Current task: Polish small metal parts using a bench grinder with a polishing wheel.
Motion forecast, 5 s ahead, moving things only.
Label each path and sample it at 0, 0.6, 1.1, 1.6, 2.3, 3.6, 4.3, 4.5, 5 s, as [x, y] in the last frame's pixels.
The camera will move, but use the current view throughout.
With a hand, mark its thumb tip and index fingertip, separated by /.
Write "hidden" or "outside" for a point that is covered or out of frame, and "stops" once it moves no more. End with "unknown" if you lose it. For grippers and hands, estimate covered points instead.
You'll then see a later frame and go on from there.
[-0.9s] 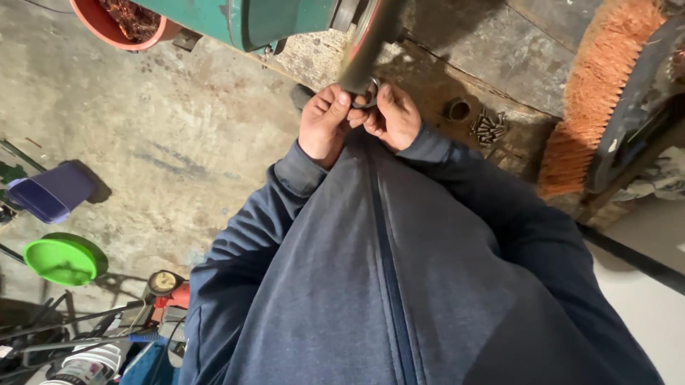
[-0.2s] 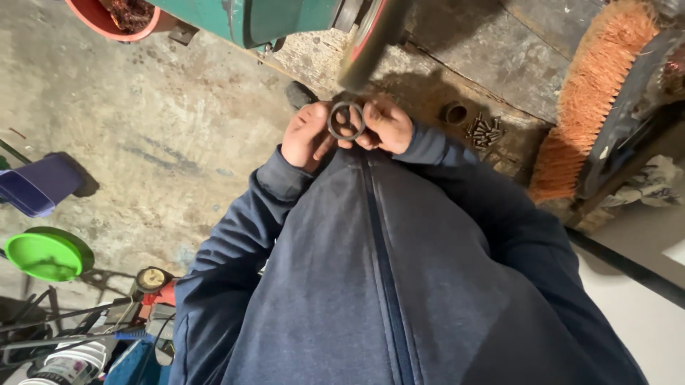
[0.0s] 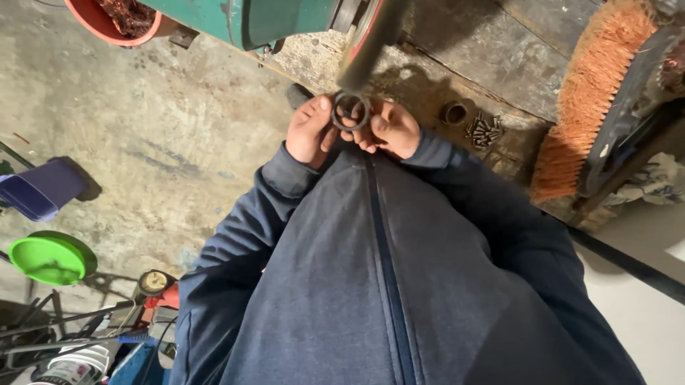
metal ring: [350, 111] [349, 97] [356, 118] [360, 98] [349, 126] [358, 131] [354, 102] [349, 104] [352, 119]
left hand: [322, 99]/[342, 117] [323, 88]/[352, 99] [334, 100]/[350, 113] [338, 87]/[351, 94] [333, 111]/[346, 114] [352, 126]/[359, 104] [347, 103]/[352, 104] [341, 106]/[345, 106] [347, 117]/[356, 115]
right hand: [381, 117]/[352, 125] [376, 87]/[357, 95] [381, 105]/[369, 124] [372, 105]/[365, 103] [363, 117]/[354, 123] [376, 130]/[363, 128] [364, 104]/[355, 101] [357, 105]/[347, 103] [365, 120]/[355, 123]

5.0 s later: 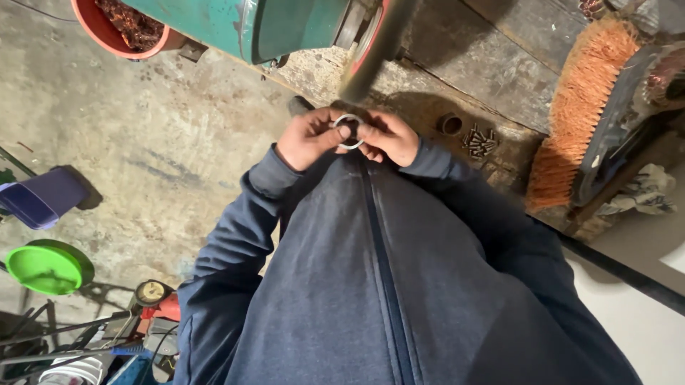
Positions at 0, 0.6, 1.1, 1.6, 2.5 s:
metal ring: [349, 130] [349, 113] [334, 120] [363, 114] [339, 114]
left hand: [344, 129]/[352, 127] [345, 118]/[352, 113] [329, 125]/[335, 116] [353, 116]/[354, 122] [332, 124]/[334, 122]
right hand: [361, 131]/[352, 134] [360, 119]/[350, 119] [346, 125]/[334, 118] [366, 122]/[358, 122] [347, 119]/[343, 123]

